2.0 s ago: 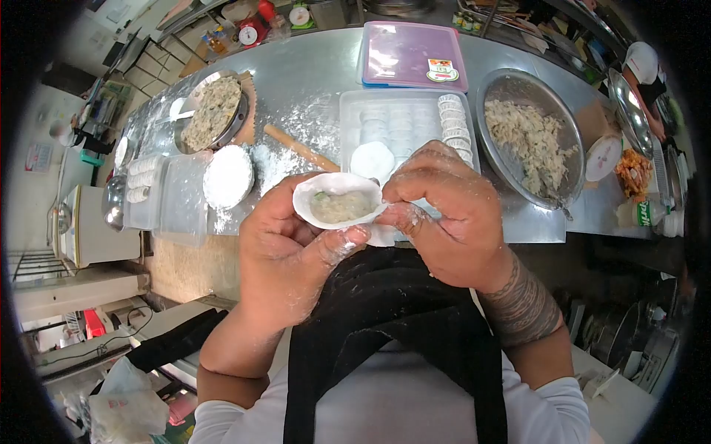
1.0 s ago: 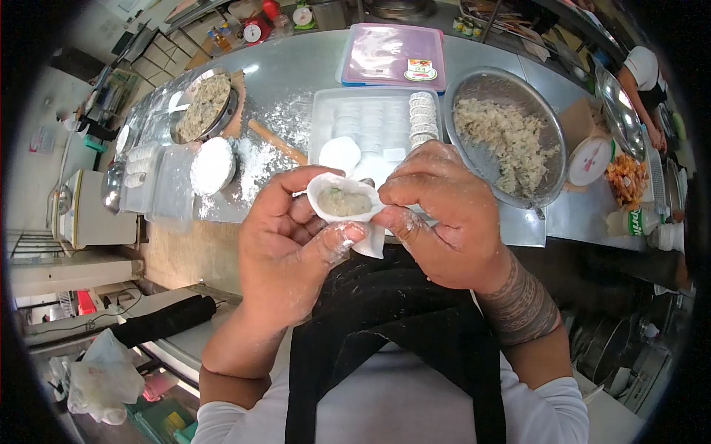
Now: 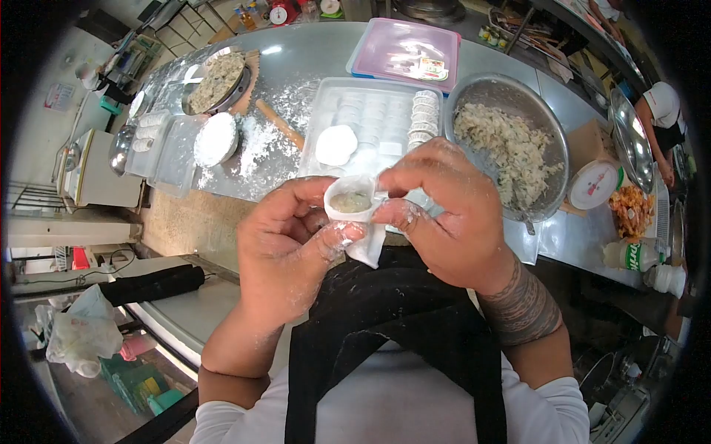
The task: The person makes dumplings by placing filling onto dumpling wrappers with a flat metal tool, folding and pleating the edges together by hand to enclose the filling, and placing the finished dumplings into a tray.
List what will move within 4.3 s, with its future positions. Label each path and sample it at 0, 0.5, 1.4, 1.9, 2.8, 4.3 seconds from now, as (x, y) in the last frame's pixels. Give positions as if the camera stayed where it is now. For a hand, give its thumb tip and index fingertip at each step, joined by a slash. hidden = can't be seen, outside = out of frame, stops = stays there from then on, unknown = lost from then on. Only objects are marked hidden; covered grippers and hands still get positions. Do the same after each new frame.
white pleated dumpling: (355, 213) (299, 198) (222, 176) (215, 172) (285, 159) (282, 163)
left hand: (365, 229)/(341, 181) (307, 212)/(298, 174) (235, 188)/(234, 158) (231, 179)/(232, 151) (296, 160)/(294, 134) (285, 163)/(280, 135)
right hand: (383, 213)/(387, 195) (327, 199)/(332, 186) (249, 177)/(253, 165) (240, 168)/(246, 157) (314, 156)/(320, 144) (306, 174)/(315, 131)

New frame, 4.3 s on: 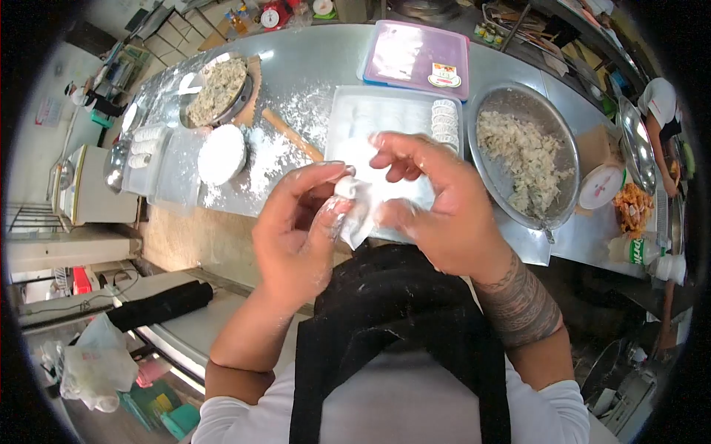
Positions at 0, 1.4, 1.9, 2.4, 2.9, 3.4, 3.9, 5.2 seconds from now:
white pleated dumpling: (354, 211) (441, 181) (443, 176) stops
white dumpling wrapper / dumpling: hidden hidden hidden hidden hidden (349, 156) (349, 161) (476, 204)
flat metal filling spatula: (541, 220) (541, 220) (541, 220) (541, 220) (541, 220) (541, 220) (541, 220) (513, 155)
left hand: (346, 204)/(333, 168) (435, 197)/(438, 178) (443, 184)/(438, 157) (436, 185)/(429, 147) (429, 187)/(425, 144) (319, 227)/(315, 206) (302, 194)/(305, 184) (475, 186)/(476, 187)
right hand: (371, 216)/(375, 165) (486, 243)/(488, 232) (484, 236)/(485, 222) (452, 200)/(451, 195) (449, 204)/(452, 199) (354, 172)/(358, 170) (353, 152)/(355, 153) (531, 183)/(524, 163)

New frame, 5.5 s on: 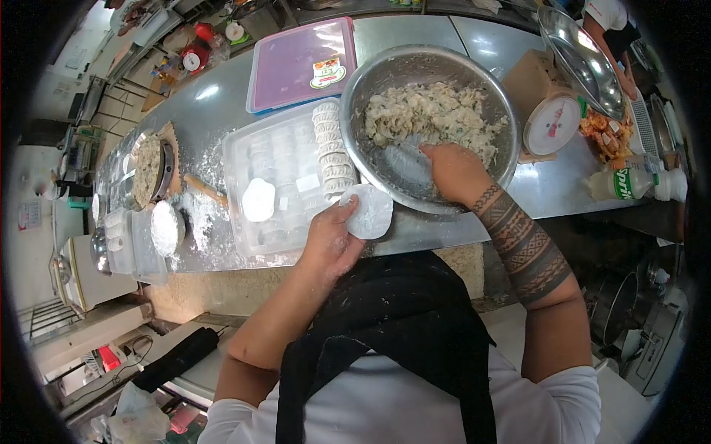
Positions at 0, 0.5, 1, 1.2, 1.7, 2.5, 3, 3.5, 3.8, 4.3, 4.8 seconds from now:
white dumpling wrapper / dumpling: (368, 212) (366, 209) (367, 209) (365, 209) (336, 181) (317, 198) (299, 209) (316, 199) (319, 189) (329, 186) (355, 178)
flat metal filling spatula: (413, 145) (417, 144) (421, 153) (416, 152) (386, 172) (373, 197) (367, 197) (452, 144) (461, 152) (399, 189) (463, 153)
left hand: (354, 196)/(367, 191) (352, 194)/(364, 188) (352, 195)/(361, 187) (352, 194)/(360, 186) (311, 165)/(332, 153) (284, 186)/(316, 172) (268, 194)/(298, 182) (286, 181)/(315, 175) (292, 173)/(318, 163) (300, 166)/(328, 160) (327, 158)/(352, 155)
right hand: (440, 164)/(426, 150) (457, 160)/(443, 144) (444, 169)/(433, 156) (435, 161)/(427, 151) (460, 206)/(427, 181) (452, 246)/(414, 218) (456, 242)/(407, 213) (498, 191)/(475, 162) (489, 171)/(481, 162) (471, 223)/(435, 197) (494, 173)/(483, 159)

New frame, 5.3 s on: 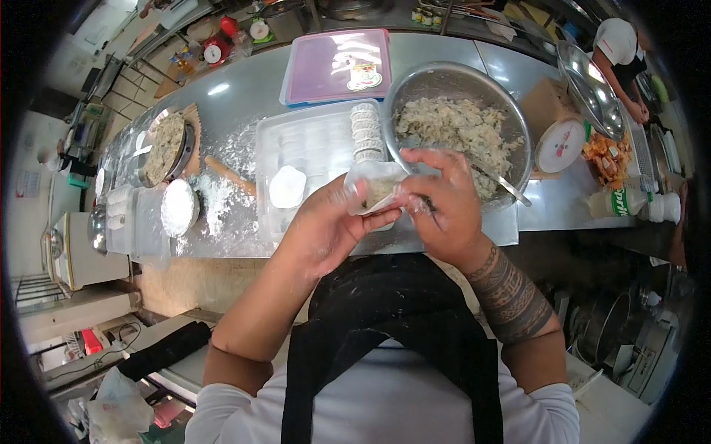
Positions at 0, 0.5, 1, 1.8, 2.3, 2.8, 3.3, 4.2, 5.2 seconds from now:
white dumpling wrapper / dumpling: (375, 189) (259, 252) (204, 275) (172, 274) (173, 262) (223, 272) (308, 273) (340, 300) (227, 294)
left hand: (362, 180)/(386, 171) (281, 281)/(266, 232) (225, 298)/(211, 256) (182, 295)/(170, 255) (186, 278)/(172, 238) (248, 295)/(225, 247) (343, 300)/(299, 247) (367, 315)/(327, 262) (234, 315)/(218, 275)
right hand: (406, 199)/(404, 185) (302, 260)/(307, 237) (235, 284)/(233, 268) (202, 275)/(199, 263) (202, 271)/(202, 259) (260, 273)/(263, 254) (354, 269)/(358, 250) (381, 290)/(381, 274) (257, 295)/(253, 281)

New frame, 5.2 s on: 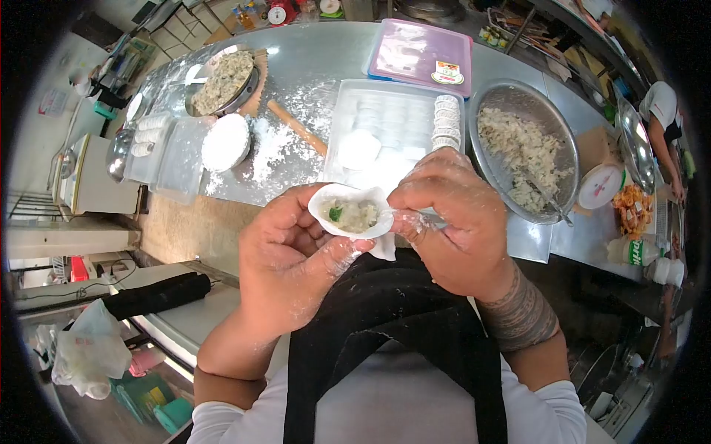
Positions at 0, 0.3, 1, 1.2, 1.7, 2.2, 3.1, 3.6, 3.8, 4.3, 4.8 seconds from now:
white dumpling wrapper / dumpling: (352, 215) (315, 206) (291, 191) (291, 191) (286, 186) (288, 191) (285, 201) (279, 198) (284, 194) (347, 180) (485, 202)
left hand: (362, 241)/(345, 191) (323, 223)/(308, 178) (292, 211)/(283, 163) (291, 214)/(282, 169) (282, 205)/(276, 161) (284, 206)/(283, 163) (282, 207)/(277, 171) (276, 200)/(273, 168) (282, 198)/(281, 165) (347, 181)/(342, 147) (486, 198)/(474, 169)
right hand: (391, 224)/(394, 206) (351, 221)/(351, 206) (318, 207)/(316, 194) (316, 203)/(316, 189) (311, 199)/(312, 184) (307, 198)/(308, 184) (300, 200)/(306, 190) (294, 195)/(299, 184) (304, 189)/(308, 173) (370, 180)/(373, 167) (501, 199)/(500, 187)

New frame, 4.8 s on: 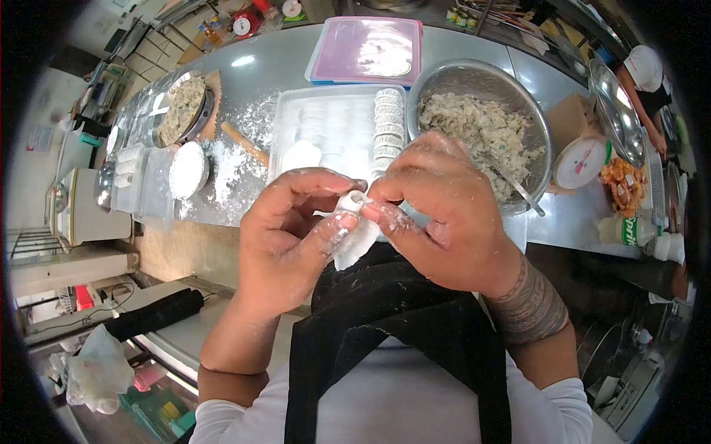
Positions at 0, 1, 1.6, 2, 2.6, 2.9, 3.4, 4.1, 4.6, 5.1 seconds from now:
white dumpling wrapper / dumpling: (354, 225) (298, 227) (201, 192) (239, 176) (345, 195) (390, 188) (391, 183) (386, 178) (387, 173) (371, 174)
left hand: (352, 221)/(342, 188) (301, 219)/(294, 195) (206, 194)/(204, 167) (247, 197)/(234, 156) (346, 207)/(349, 180) (389, 198)/(389, 175) (388, 195)/(382, 173) (381, 186)/(369, 149) (383, 185)/(369, 146) (278, 229)/(270, 209)
right hand: (375, 219)/(376, 203) (328, 205)/(327, 192) (228, 219)/(240, 160) (259, 190)/(265, 156) (359, 210)/(364, 181) (421, 229)/(424, 209) (419, 229)/(423, 208) (394, 187)/(416, 165) (396, 184)/(411, 173) (304, 175)/(308, 174)

